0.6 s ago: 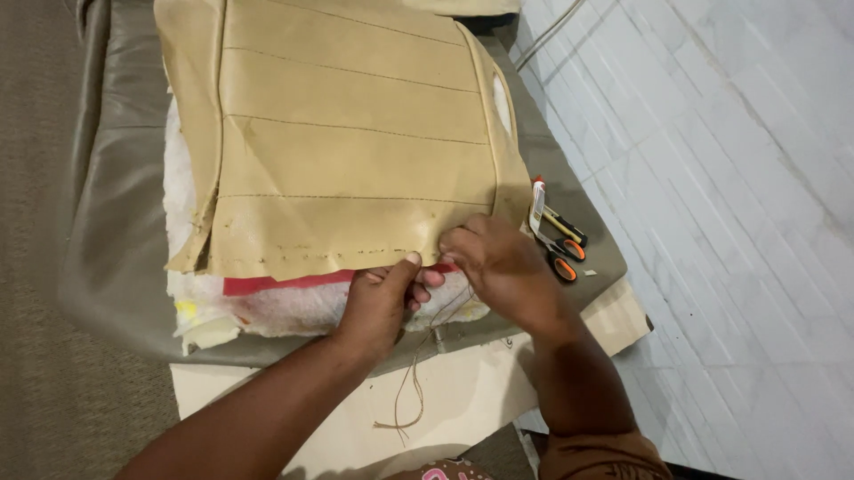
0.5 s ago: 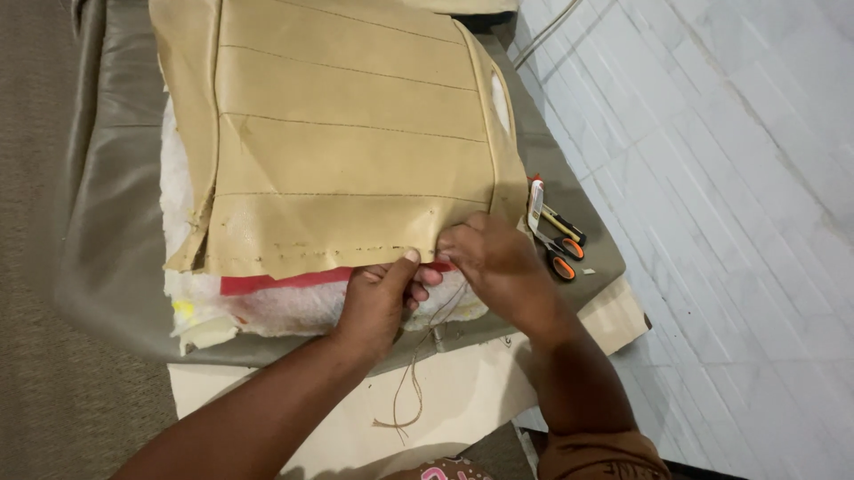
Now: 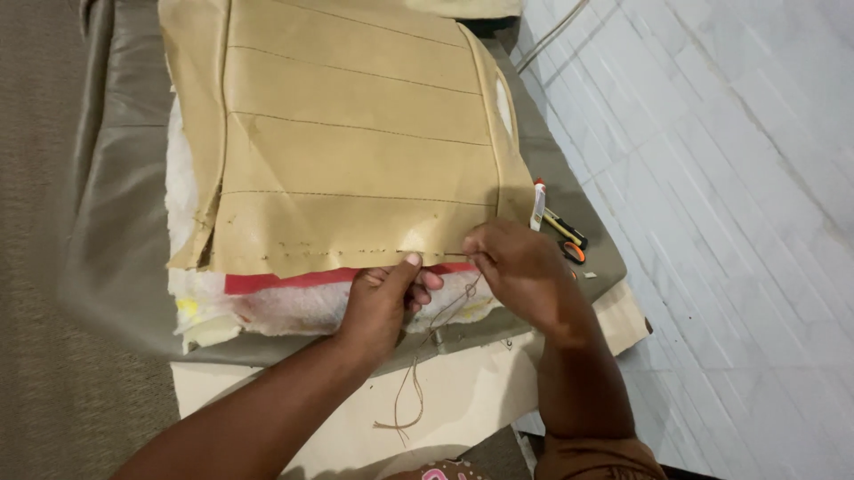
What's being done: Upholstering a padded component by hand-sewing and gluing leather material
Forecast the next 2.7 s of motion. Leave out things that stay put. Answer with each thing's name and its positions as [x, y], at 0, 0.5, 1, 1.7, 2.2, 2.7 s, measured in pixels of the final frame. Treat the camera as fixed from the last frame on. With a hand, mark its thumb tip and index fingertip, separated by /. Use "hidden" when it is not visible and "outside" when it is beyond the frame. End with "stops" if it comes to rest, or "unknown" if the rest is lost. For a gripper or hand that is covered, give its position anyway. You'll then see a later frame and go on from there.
sewing needle with brown thread: [454, 255] [406, 257] [446, 320] [428, 260] [423, 324] [413, 265]
left hand: [417, 258]/[434, 276] [415, 262]/[425, 286] [417, 259]/[433, 274] [412, 257]/[430, 266] [410, 258]/[428, 273] [402, 254]/[418, 265]
right hand: [467, 258]/[466, 249] [409, 259]/[414, 247] [482, 407]/[480, 407] [435, 267]/[432, 257] [422, 364]/[423, 353] [437, 261]/[417, 258]

